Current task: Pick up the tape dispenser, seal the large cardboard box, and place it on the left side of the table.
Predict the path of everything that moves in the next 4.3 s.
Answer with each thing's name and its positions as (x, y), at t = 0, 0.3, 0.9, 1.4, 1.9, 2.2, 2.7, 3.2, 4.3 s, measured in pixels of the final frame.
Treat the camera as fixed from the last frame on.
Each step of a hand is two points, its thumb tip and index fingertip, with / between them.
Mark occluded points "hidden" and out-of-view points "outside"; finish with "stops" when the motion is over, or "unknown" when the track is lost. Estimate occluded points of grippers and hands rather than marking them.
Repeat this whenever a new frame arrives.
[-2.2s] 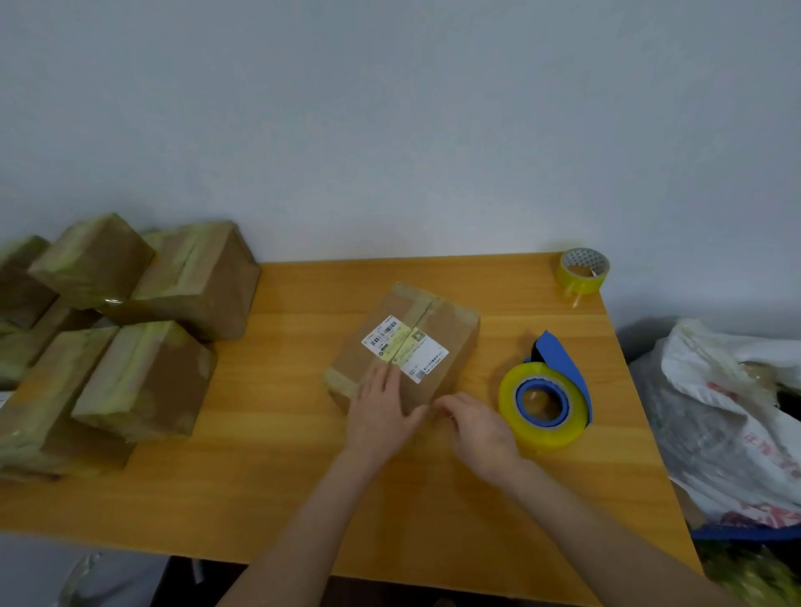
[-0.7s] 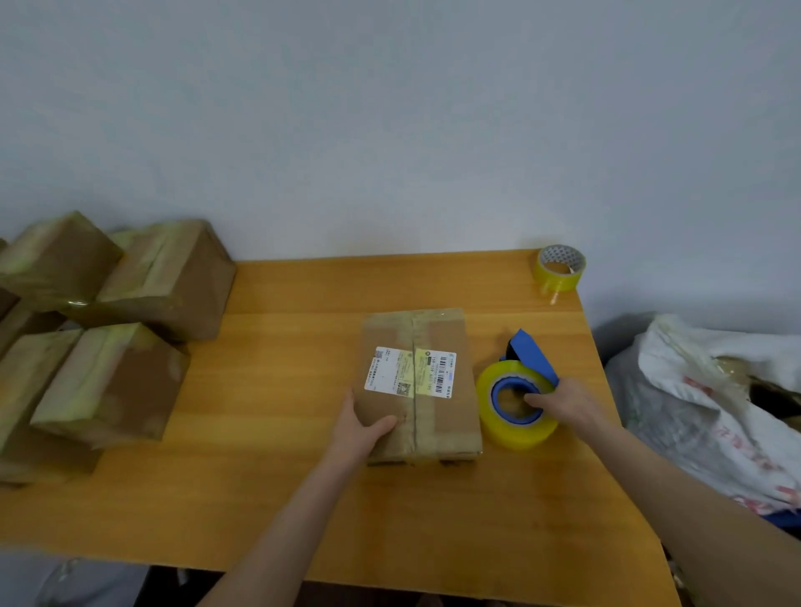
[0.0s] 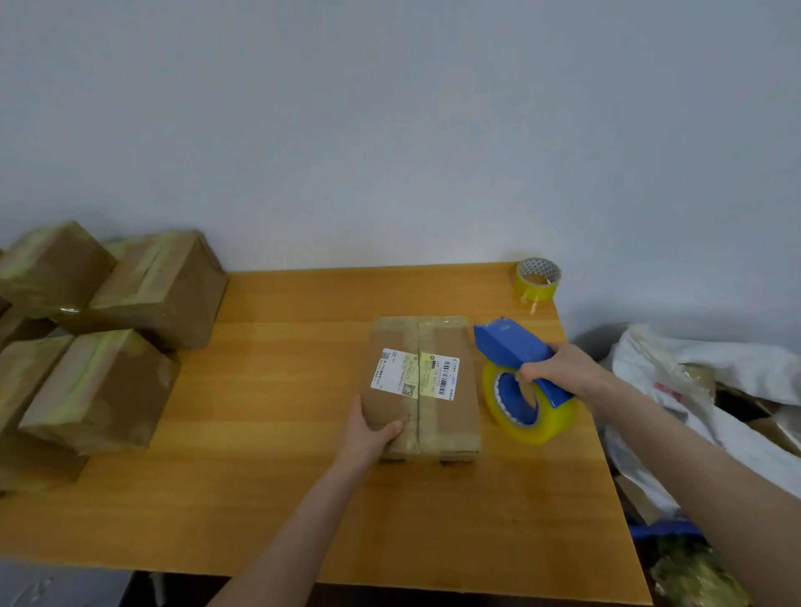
cardboard box with white shipping label: (423, 387) (436, 386) (415, 396) (415, 396) (415, 396) (415, 396) (415, 396) (380, 391) (381, 379)
blue tape dispenser with yellow tape roll: (523, 382) (529, 365) (501, 401) (493, 419) (559, 434) (553, 443) (522, 442) (486, 437) (495, 438)
left hand: (401, 422)/(359, 393) (416, 415)/(374, 394) (432, 378)/(438, 385) (415, 396)/(420, 410) (356, 425)/(362, 440) (360, 430)/(366, 442) (340, 422)/(340, 445) (358, 423)/(360, 392) (395, 458)/(414, 409)
right hand: (514, 380)/(523, 366) (542, 383)/(525, 346) (520, 431)/(494, 383) (499, 448)/(482, 394) (566, 457)/(545, 405) (563, 467)/(540, 416) (529, 466)/(513, 419) (489, 461)/(482, 418) (480, 450)/(460, 411)

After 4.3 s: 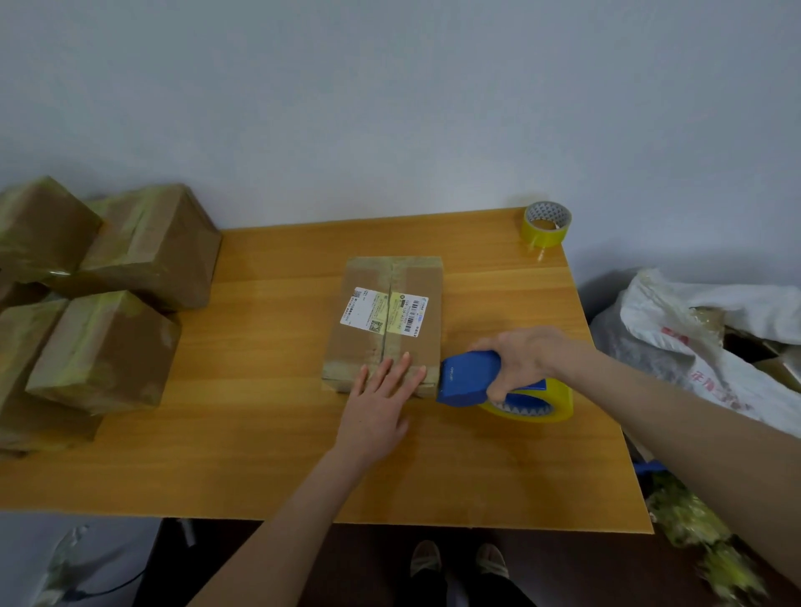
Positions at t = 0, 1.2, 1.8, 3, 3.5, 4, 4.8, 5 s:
cardboard box with white shipping label: (387, 325) (407, 316) (392, 323) (397, 316) (407, 318) (411, 323) (99, 226) (74, 219)
blue tape dispenser with yellow tape roll: (503, 386) (521, 336) stops
left hand: (402, 408)/(420, 359) (388, 362)/(351, 337) (365, 377)/(354, 363) (373, 373)/(364, 356) (391, 361)/(357, 350) (372, 351)/(342, 338) (198, 269)/(176, 248) (178, 259)/(165, 241)
right hand: (488, 397)/(467, 360) (445, 362)/(467, 335) (451, 370)/(469, 331) (453, 369)/(446, 339) (455, 359)/(446, 340) (435, 351)/(455, 338) (262, 271)/(293, 261) (248, 264)/(275, 259)

